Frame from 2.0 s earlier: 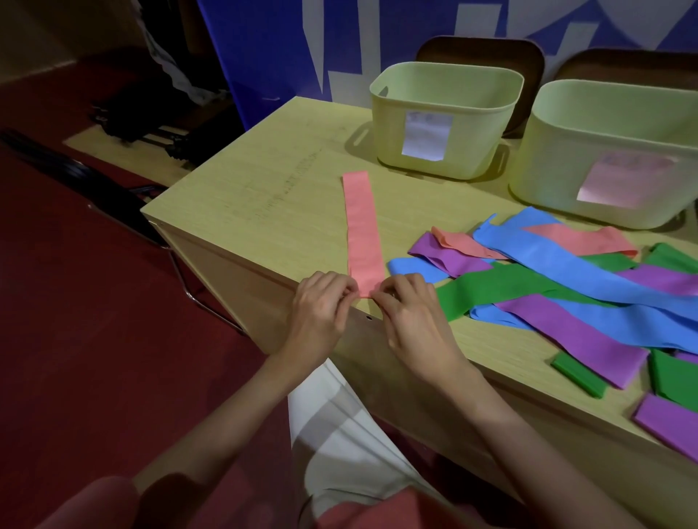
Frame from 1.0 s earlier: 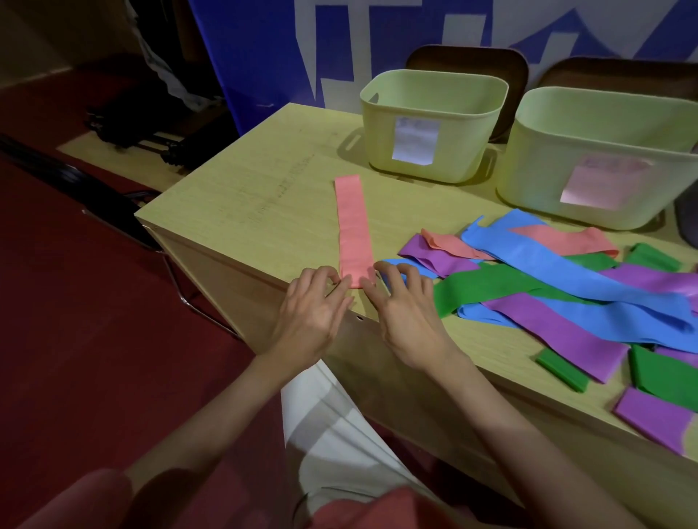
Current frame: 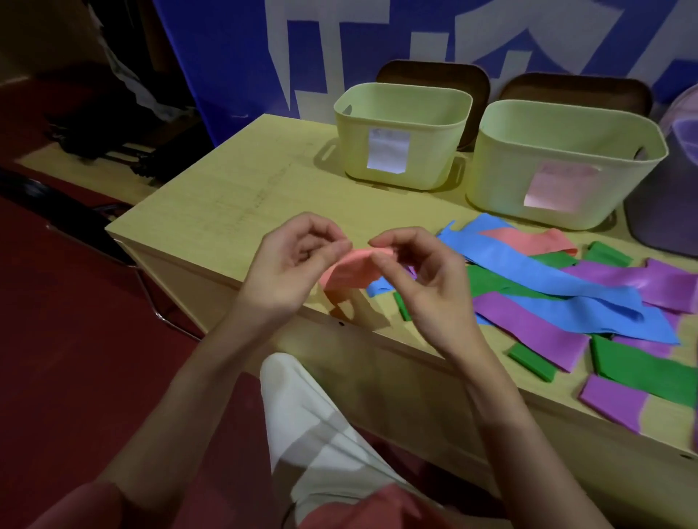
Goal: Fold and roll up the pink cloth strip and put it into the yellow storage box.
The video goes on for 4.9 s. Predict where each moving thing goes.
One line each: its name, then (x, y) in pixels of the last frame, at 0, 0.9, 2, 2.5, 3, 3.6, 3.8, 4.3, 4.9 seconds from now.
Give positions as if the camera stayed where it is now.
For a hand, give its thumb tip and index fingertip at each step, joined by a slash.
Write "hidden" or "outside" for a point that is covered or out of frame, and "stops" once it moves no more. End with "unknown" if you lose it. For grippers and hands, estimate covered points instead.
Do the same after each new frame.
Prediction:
pink cloth strip: (352, 270) (554, 323) (574, 347) (579, 344) (575, 342) (578, 344) (577, 346) (569, 345) (577, 351)
left hand: (347, 246)/(345, 243) (552, 240)/(556, 265) (568, 251)/(549, 295) (574, 249)/(548, 292) (575, 251)/(543, 301) (569, 258)/(541, 307) (568, 253)/(544, 298) (551, 255)/(534, 298) (565, 269)/(547, 307)
right hand: (373, 254)/(370, 245) (593, 256)/(578, 272) (595, 296)/(600, 295) (600, 295)/(608, 300) (592, 293)/(607, 278) (597, 294)/(610, 278) (592, 298)/(595, 293) (595, 301)/(586, 279) (596, 303)/(584, 302)

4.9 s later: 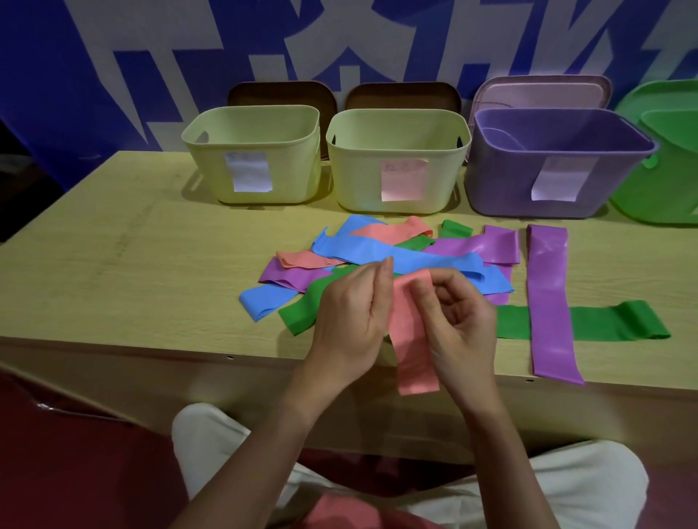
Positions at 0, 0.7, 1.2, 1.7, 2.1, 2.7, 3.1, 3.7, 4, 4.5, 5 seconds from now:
pink cloth strip: (409, 326) (410, 325) (404, 313) (410, 321) (411, 315) (413, 319) (412, 315) (405, 311) (408, 312) (405, 313) (411, 315)
left hand: (384, 257)/(381, 294) (385, 258)/(379, 302) (378, 246)/(390, 295) (387, 260)/(381, 306) (383, 251)/(380, 298) (391, 263)/(384, 309) (387, 261)/(393, 299) (377, 260)/(381, 307) (386, 254)/(379, 308) (375, 259)/(379, 305) (386, 258)/(384, 310)
right hand: (413, 281)/(407, 282) (408, 284)/(415, 283) (415, 282)/(412, 261) (418, 283)/(415, 286) (422, 286)/(419, 258) (419, 291)/(415, 279) (416, 287)/(415, 270) (411, 285)/(410, 259) (412, 285)/(412, 281) (409, 283)/(407, 256) (417, 283)/(413, 278)

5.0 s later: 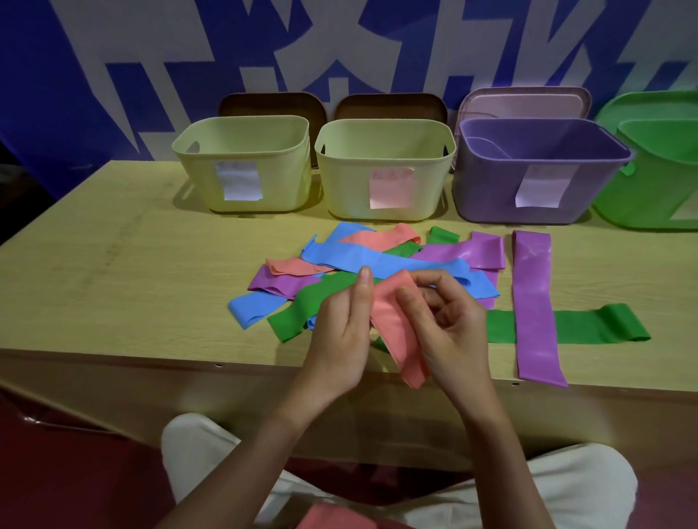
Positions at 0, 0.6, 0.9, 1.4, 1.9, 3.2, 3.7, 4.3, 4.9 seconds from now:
pink cloth strip: (394, 320) (390, 325) (393, 325) (397, 323) (397, 320) (384, 316) (382, 308) (378, 309) (377, 302)
left hand: (369, 265)/(368, 315) (368, 268)/(371, 321) (366, 264)/(364, 317) (373, 267)/(377, 313) (368, 272)/(367, 312) (374, 276)/(367, 324) (364, 277)/(356, 323) (370, 287)/(368, 324) (371, 271)/(354, 317)
right hand: (399, 289)/(395, 284) (395, 296)/(396, 289) (399, 295)/(397, 276) (393, 295)/(396, 289) (397, 303)/(394, 272) (387, 303)/(387, 286) (384, 300)/(384, 265) (388, 299)/(384, 275) (387, 299)/(383, 265)

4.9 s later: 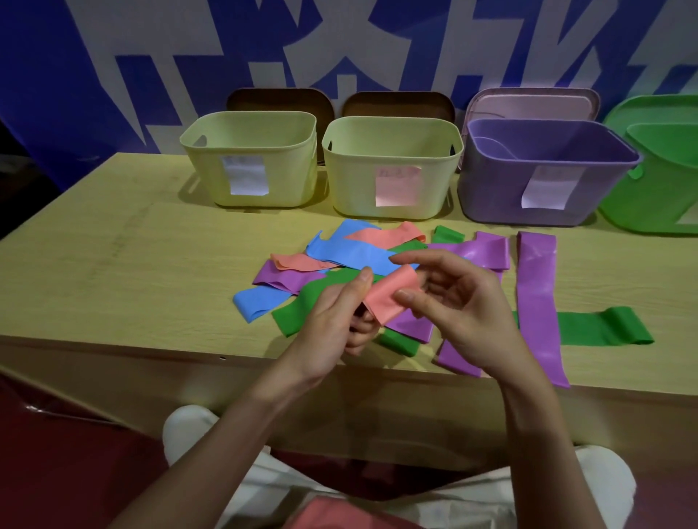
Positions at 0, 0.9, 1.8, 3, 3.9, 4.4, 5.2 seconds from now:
pink cloth strip: (389, 294) (378, 316) (377, 259) (420, 164) (418, 173) (418, 173) hidden
pink cloth strip: (376, 237) (376, 237) (376, 237) (376, 237) (376, 237) (376, 237) (305, 265)
blue cloth strip: (375, 257) (375, 257) (375, 257) (375, 257) (375, 257) (375, 257) (355, 256)
left hand: (378, 267)/(360, 312) (376, 310)/(393, 329) (368, 270)/(371, 258) (420, 177)/(411, 175) (410, 146)/(400, 154) (333, 215)/(334, 214) (290, 247)/(269, 254)
right hand: (394, 295)/(390, 261) (390, 307)/(378, 297) (415, 229)/(414, 202) (447, 159)/(450, 146) (458, 132)/(460, 117) (415, 219)/(410, 210) (371, 255)/(356, 233)

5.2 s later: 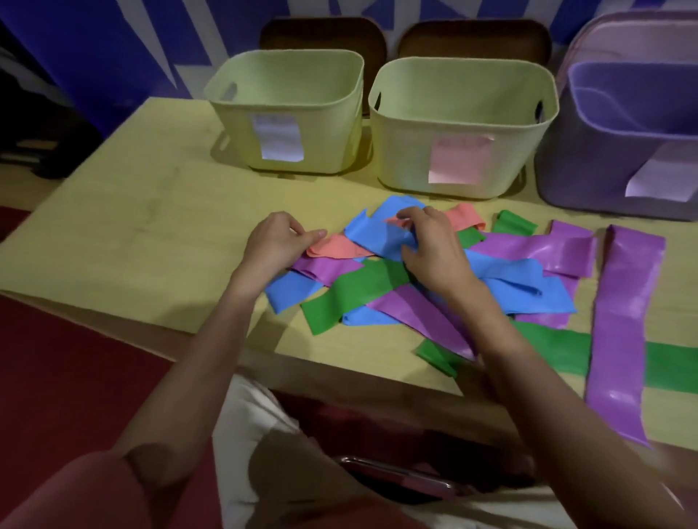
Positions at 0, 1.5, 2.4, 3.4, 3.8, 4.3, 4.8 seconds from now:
pink cloth strip: (340, 248) (278, 238) (237, 255) (221, 257) (224, 264) stops
blue cloth strip: (397, 242) (467, 256) stops
left hand: (324, 229)/(301, 234) (201, 152)/(186, 149) (223, 239)/(227, 235) (222, 328)/(219, 321) (228, 337)/(225, 333) (221, 331)/(223, 332) (215, 353)/(221, 321)
right hand: (416, 246)/(401, 216) (314, 310)/(312, 296) (259, 297)/(266, 285) (247, 329)/(238, 318) (240, 332)/(244, 329) (247, 328)/(251, 329) (243, 348)/(245, 312)

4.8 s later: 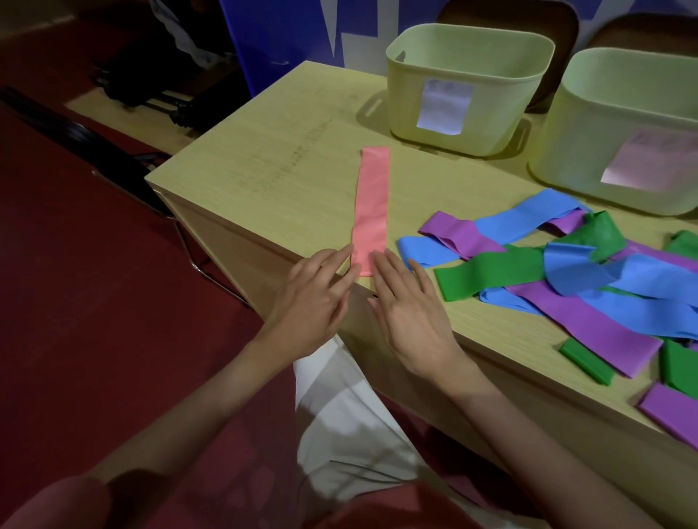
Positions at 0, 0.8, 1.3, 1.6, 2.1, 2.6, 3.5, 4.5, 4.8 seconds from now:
pink cloth strip: (371, 210) (372, 203) (372, 200) (374, 201) (375, 201) (447, 269) (692, 376) (692, 361) outside
left hand: (344, 291)/(354, 264) (347, 281)/(356, 241) (349, 269)/(358, 233) (357, 252)/(352, 246) (361, 247)/(355, 246) (456, 230)/(443, 203) (697, 276)/outside outside outside/(687, 315)
right hand: (372, 293)/(377, 262) (363, 273)/(377, 242) (371, 266)/(372, 234) (371, 265)/(370, 235) (368, 262)/(365, 238) (467, 226)/(491, 215) outside outside outside

